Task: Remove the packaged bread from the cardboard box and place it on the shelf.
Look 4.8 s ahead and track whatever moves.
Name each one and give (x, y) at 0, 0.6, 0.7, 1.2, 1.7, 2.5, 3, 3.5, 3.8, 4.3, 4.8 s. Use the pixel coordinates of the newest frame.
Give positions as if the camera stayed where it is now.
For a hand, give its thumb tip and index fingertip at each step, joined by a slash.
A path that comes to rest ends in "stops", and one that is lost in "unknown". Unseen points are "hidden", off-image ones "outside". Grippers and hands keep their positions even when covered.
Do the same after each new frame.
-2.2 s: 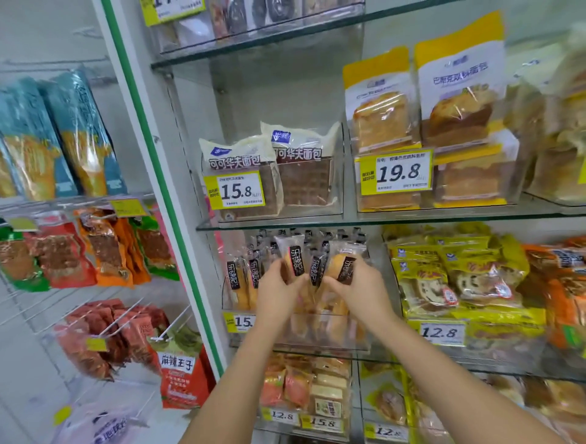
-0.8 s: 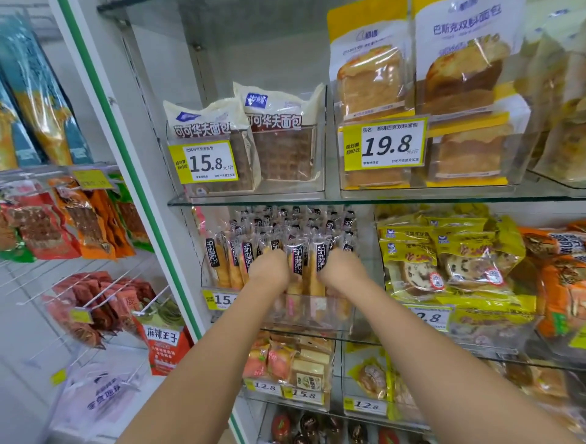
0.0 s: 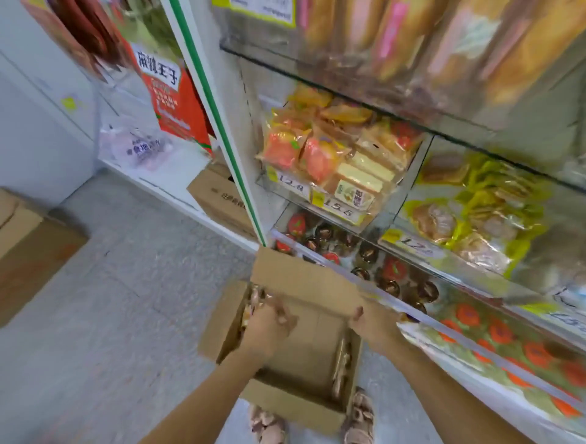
wrapped bread stick with black label: (341, 377) (341, 377) (341, 377) (343, 371) (323, 369) (279, 328) (266, 292) (294, 218) (308, 52) outside outside
wrapped bread stick with black label: (339, 357) (339, 357) (339, 357) (340, 356) (340, 360) (311, 293) (331, 255) (390, 221) (443, 128) outside outside
left hand: (294, 318)/(291, 319) (314, 354)/(310, 350) (318, 358)/(313, 354) (344, 378)/(337, 375) (322, 371)/(326, 375) (282, 324)/(288, 332) (244, 316)/(247, 302) (234, 211)/(232, 178) outside unknown
right hand: (355, 316)/(357, 320) (340, 340)/(340, 330) (342, 338)/(337, 330) (343, 348)/(336, 340) (348, 352)/(345, 345) (326, 296)/(324, 296) (361, 279)/(349, 270) (476, 380)/(396, 292) unknown

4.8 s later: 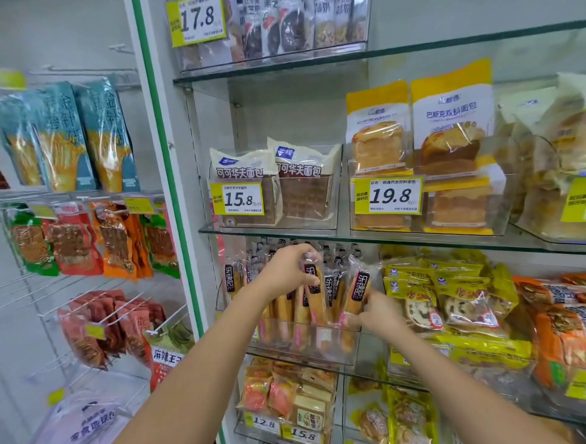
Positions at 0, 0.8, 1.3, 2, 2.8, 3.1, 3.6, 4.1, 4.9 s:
wrapped bread stick with black label: (314, 293) (313, 303) (321, 312) (319, 315) (320, 309) stops
wrapped bread stick with black label: (354, 302) (345, 310) (344, 315) (343, 316) (355, 309) stops
left hand: (319, 282)/(320, 264) (316, 288)/(311, 266) (331, 300)/(327, 272) (324, 300)/(317, 266) outside outside outside outside outside
right hand: (342, 320)/(353, 305) (330, 293)/(349, 278) (340, 290)/(344, 277) (346, 290)/(349, 275) outside outside outside outside outside

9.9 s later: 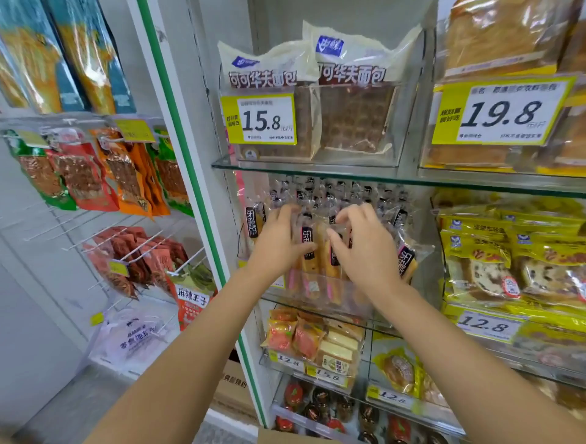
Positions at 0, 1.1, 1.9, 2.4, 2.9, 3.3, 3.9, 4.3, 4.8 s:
wrapped bread stick with black label: (309, 259) hidden hidden hidden hidden (299, 271) hidden hidden hidden
wrapped bread stick with black label: (334, 261) hidden hidden hidden hidden (323, 274) hidden hidden hidden
wrapped bread stick with black label: outside outside outside outside outside (193, 388) (283, 271) (347, 246) (359, 253)
wrapped bread stick with black label: outside outside outside outside outside (235, 387) (388, 312) (435, 270) (396, 244)
left hand: (316, 244)/(299, 208) outside outside outside outside (211, 385)/(208, 379) (300, 274)/(292, 270) (365, 242)/(343, 241) (379, 249)/(356, 244)
right hand: (328, 227)/(336, 219) outside outside outside outside (231, 417)/(238, 377) (368, 323)/(374, 300) (409, 272)/(414, 280) (381, 260)/(393, 250)

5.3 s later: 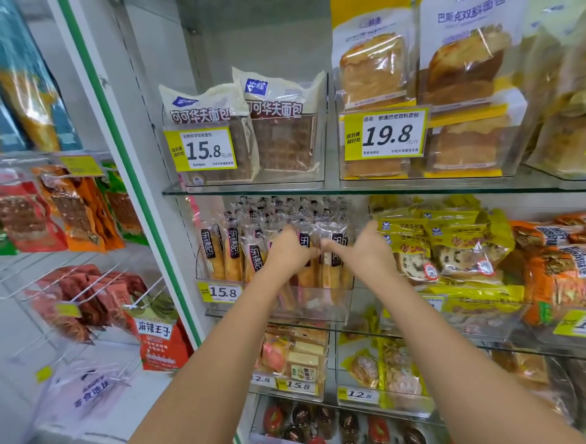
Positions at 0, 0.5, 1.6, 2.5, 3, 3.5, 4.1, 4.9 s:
wrapped bread stick with black label: (306, 261) (310, 278) hidden hidden hidden hidden hidden hidden
wrapped bread stick with black label: (333, 261) (338, 268) (344, 267) (349, 262) (347, 263) (342, 280) stops
left hand: (319, 245)/(293, 226) (322, 242)/(316, 235) (354, 269)/(335, 270) (362, 249)/(347, 221) (354, 256)/(339, 229) (314, 242)/(299, 218) (296, 265)/(295, 241) (316, 253)/(310, 239)
right hand: (324, 238)/(368, 228) (332, 240)/(337, 247) (347, 226)/(334, 224) (334, 225)/(325, 220) (323, 223)/(325, 219) (344, 229)/(329, 219) (320, 243)/(324, 237) (321, 229)/(329, 226)

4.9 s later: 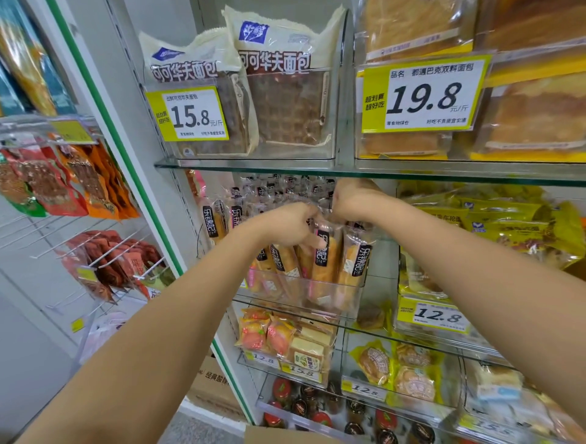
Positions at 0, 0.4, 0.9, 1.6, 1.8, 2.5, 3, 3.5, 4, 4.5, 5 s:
left hand: (323, 244)/(319, 226) (309, 236)/(304, 203) (294, 269)/(277, 271) (262, 232)/(239, 227) (277, 240)/(258, 233) (287, 261)/(271, 261) (236, 224)/(220, 209) (236, 231)/(234, 207) (252, 240)/(244, 201) (240, 245)/(236, 200) (236, 244)/(204, 212)
right hand: (333, 214)/(343, 212) (324, 202)/(319, 200) (260, 240)/(284, 239) (280, 221)/(284, 206) (271, 221)/(274, 212) (289, 204)/(294, 210) (252, 238)/(270, 217) (258, 204)/(267, 219) (280, 210)/(282, 194) (278, 196)/(276, 200) (265, 218)/(266, 206)

